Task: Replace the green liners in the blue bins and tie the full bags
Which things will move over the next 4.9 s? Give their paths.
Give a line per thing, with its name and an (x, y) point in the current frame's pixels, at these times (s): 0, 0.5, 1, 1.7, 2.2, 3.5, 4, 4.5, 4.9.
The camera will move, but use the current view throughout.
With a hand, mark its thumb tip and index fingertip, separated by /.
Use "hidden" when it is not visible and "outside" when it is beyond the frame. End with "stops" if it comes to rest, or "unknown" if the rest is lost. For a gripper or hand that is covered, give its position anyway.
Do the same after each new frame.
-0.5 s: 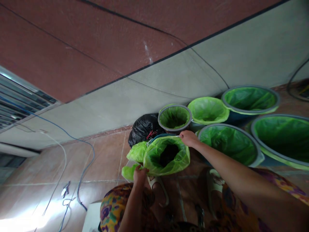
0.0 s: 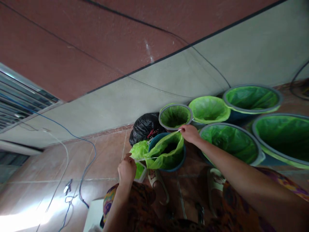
left hand: (131, 161)/(131, 155) (144, 141)/(147, 138) (155, 127)/(158, 123) (168, 139)/(171, 143) (160, 135)/(162, 137) (165, 139)/(168, 140) (166, 142)/(171, 139) (163, 137)/(167, 136) (163, 138)/(166, 138)
right hand: (180, 130)/(178, 131) (168, 131)/(164, 131) (156, 138)/(156, 138) (166, 122)/(167, 127) (179, 135)/(179, 132) (169, 142)/(172, 147) (165, 142)/(165, 142) (165, 140)/(164, 140) (170, 134)/(169, 135)

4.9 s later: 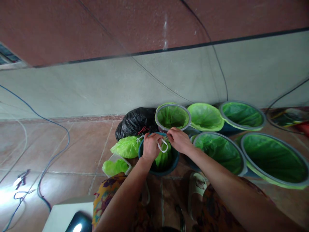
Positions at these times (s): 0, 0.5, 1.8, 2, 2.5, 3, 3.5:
left hand: (161, 139)/(164, 140) (160, 138)/(161, 142) (165, 139)/(166, 140) (163, 138)/(165, 138) (159, 136)/(160, 140) (157, 135)/(157, 140) (161, 144)/(162, 143)
right hand: (169, 136)/(167, 137) (168, 134)/(166, 136) (167, 140)/(160, 133) (162, 145)/(158, 138) (159, 143)/(157, 138) (160, 143)/(159, 146) (161, 144)/(162, 143)

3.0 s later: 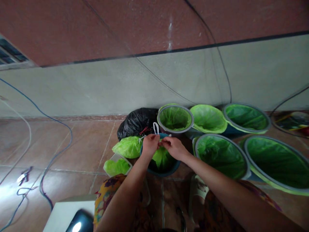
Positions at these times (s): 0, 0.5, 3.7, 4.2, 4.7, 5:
green drawstring bag with dark trash: (162, 157) (162, 158) (119, 140) (115, 141) stops
empty green liner: (117, 167) (117, 167) (117, 167) (119, 170) (119, 155) (118, 139)
left hand: (160, 135)/(160, 140) (164, 145)/(164, 143) unknown
right hand: (162, 144)/(161, 146) (163, 145)/(164, 143) (129, 141)/(133, 138) (127, 142)/(127, 137) (140, 144)/(139, 141) (151, 147)/(150, 135)

